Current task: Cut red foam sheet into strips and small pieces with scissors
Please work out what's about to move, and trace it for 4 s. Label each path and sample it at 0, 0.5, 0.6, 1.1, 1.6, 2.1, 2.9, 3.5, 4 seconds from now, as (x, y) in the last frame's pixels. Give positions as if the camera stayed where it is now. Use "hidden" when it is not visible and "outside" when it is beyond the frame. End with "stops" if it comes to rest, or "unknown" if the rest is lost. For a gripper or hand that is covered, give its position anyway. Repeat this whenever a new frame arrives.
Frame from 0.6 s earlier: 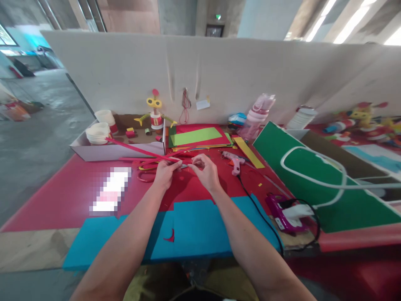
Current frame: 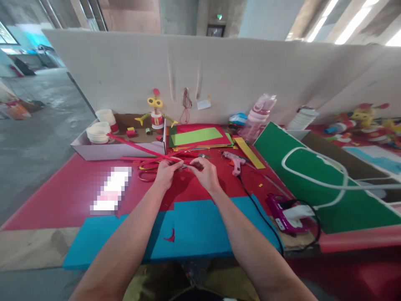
long red foam strip: (147, 150) (147, 153) (145, 153) (145, 150) (152, 143) (151, 152) (152, 161) (162, 143) (162, 143)

